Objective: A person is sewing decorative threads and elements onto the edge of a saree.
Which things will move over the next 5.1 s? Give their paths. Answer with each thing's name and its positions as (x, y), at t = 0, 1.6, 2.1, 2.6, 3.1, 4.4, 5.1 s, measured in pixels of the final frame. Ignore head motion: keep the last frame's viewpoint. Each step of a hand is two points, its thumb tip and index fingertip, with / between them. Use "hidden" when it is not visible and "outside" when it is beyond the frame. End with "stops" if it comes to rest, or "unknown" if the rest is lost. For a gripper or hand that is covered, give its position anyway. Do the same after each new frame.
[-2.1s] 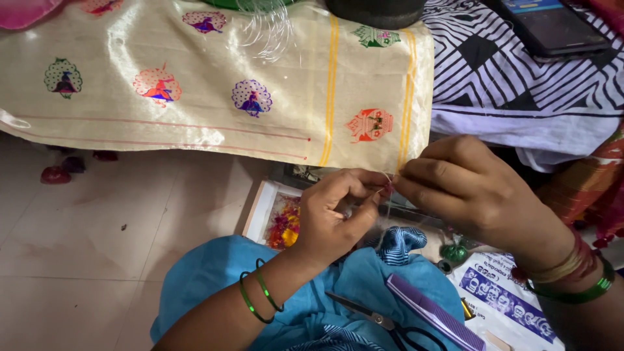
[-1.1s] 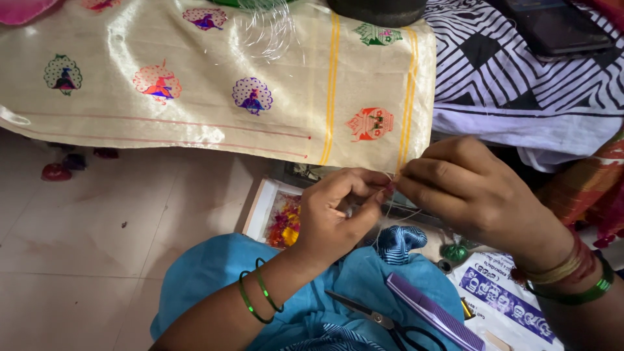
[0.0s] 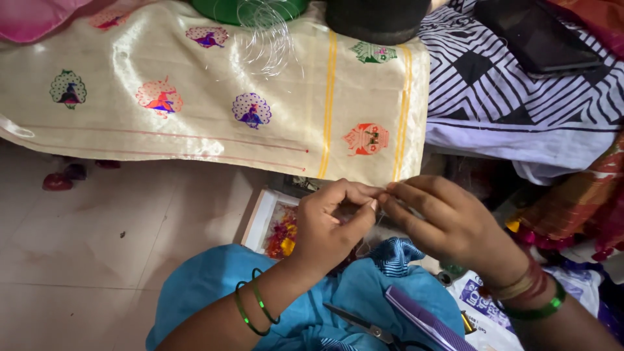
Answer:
purple comb: (429, 322) (429, 322) (429, 322) (432, 301) (425, 298) stops
needle with white thread: (380, 199) (392, 225) (376, 229) (379, 257) (366, 238) (378, 202) (377, 213)
pink bead cluster: hidden (384, 199) (377, 187) stops
left hand: (373, 204)/(369, 203) (373, 211)/(375, 210) (364, 211)/(364, 211) (376, 219)/(373, 217) (369, 211)/(372, 215) (372, 196)/(374, 197) (366, 205)/(365, 205)
right hand: (397, 221)/(383, 198) (429, 318)/(424, 307) (463, 303)/(463, 302) (396, 302)/(394, 297) (401, 262)/(401, 257) (383, 209)/(379, 203) (394, 208)/(396, 198)

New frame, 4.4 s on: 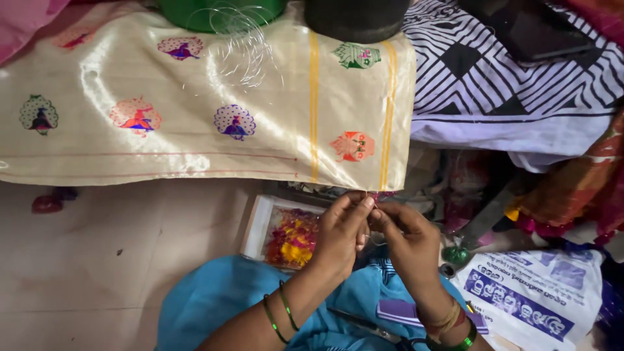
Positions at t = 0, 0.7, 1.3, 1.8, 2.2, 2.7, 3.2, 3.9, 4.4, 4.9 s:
needle with white thread: (374, 207) (373, 219) (377, 207) (355, 212) (354, 207) (376, 214) (381, 210) (372, 221) (373, 218) (384, 213)
left hand: (367, 201)/(370, 202) (362, 211)/(361, 211) (363, 217)/(371, 206) (352, 211)/(349, 208) (354, 205)/(349, 203) (373, 220)/(370, 214) (360, 211)/(361, 213) (364, 206)/(360, 204) (364, 203)/(358, 204) (364, 209)/(369, 207)
right hand: (379, 214)/(375, 208) (391, 213)/(392, 203) (391, 229)/(381, 214) (370, 216)/(342, 176) (375, 219)/(359, 203) (386, 224)/(383, 208) (398, 217)/(392, 212) (381, 234)/(379, 232) (383, 231)/(382, 228) (401, 220)/(395, 216)

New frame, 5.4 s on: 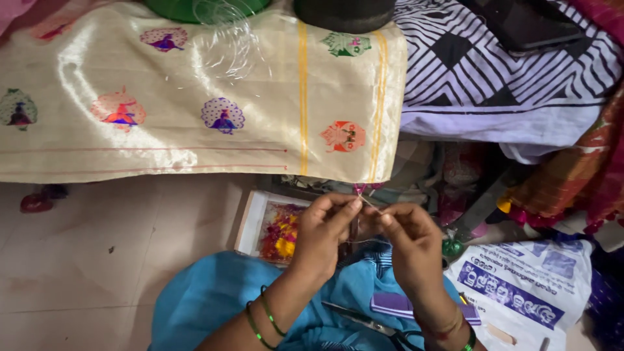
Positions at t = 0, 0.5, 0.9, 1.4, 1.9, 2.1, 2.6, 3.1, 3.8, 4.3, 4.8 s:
black-handled scissors: (382, 329) (382, 329) (382, 329) (382, 329) (382, 329) (382, 329) (382, 329) (382, 329) (382, 329) (411, 323) (435, 319)
needle with white thread: (371, 206) (362, 207) (363, 195) (369, 203) (372, 204) (371, 204) (374, 210) (376, 202) (389, 257) hidden hidden
pink bead cluster: (359, 188) (359, 188) (359, 188) (359, 188) (359, 188) (359, 188) (359, 188) (359, 188) (359, 188) (373, 173) (364, 171)
left hand: (354, 204)/(356, 203) (350, 224)/(356, 215) (348, 211)/(362, 196) (362, 212)/(363, 207) (362, 213)/(365, 206) (362, 215)/(364, 209) (360, 212)/(364, 206) (350, 203)/(351, 201) (356, 194)/(347, 171) (368, 178)/(370, 176) (358, 178)/(361, 179)
right hand: (386, 217)/(384, 214) (377, 222)/(369, 211) (374, 190)/(371, 180) (376, 212)/(376, 202) (381, 216)/(383, 202) (376, 217)/(379, 207) (379, 218)/(382, 204) (391, 208)/(386, 207) (403, 245)/(391, 241) unknown

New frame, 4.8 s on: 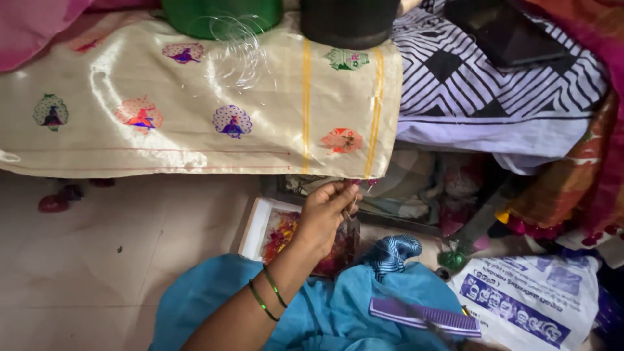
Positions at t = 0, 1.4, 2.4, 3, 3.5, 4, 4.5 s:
black-handled scissors: (431, 328) (380, 347) (393, 347) stops
needle with white thread: hidden hidden (461, 244) (448, 272) (405, 310) (387, 302) (380, 306)
left hand: (350, 188)/(354, 189) (380, 279)/(379, 276) (294, 300)/(297, 294) (289, 340)/(295, 338) (339, 308)/(340, 296) (369, 296)/(367, 281) (369, 299)/(365, 282)
right hand: (469, 347)/(464, 329) (427, 339)/(407, 317) (471, 246)/(470, 248) (473, 267)/(473, 273) (428, 293)/(425, 290) (403, 323)/(392, 314) (390, 321)/(387, 309)

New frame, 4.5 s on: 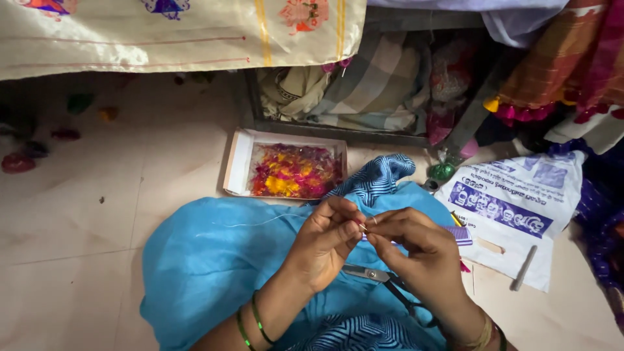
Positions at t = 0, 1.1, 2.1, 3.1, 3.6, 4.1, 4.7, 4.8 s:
needle with white thread: (364, 228) (378, 231) (366, 230) (344, 221) (334, 222) (348, 185) (332, 110) (334, 113)
pink bead cluster: (361, 227) (382, 235) (370, 231) (344, 223) (341, 232) hidden hidden hidden
left hand: (352, 225)/(349, 209) (294, 283)/(297, 275) (337, 220)/(343, 213) (332, 220)/(336, 210) (331, 224)/(338, 220) (333, 194)/(339, 199) (318, 98)/(319, 109) (318, 101)/(319, 110)
right hand: (374, 242)/(371, 230) (384, 227)/(381, 220) (380, 233)/(378, 217) (358, 238)/(350, 221) (348, 238)/(350, 205) (371, 169)/(371, 166) (340, 109)/(338, 103) (333, 109)/(332, 101)

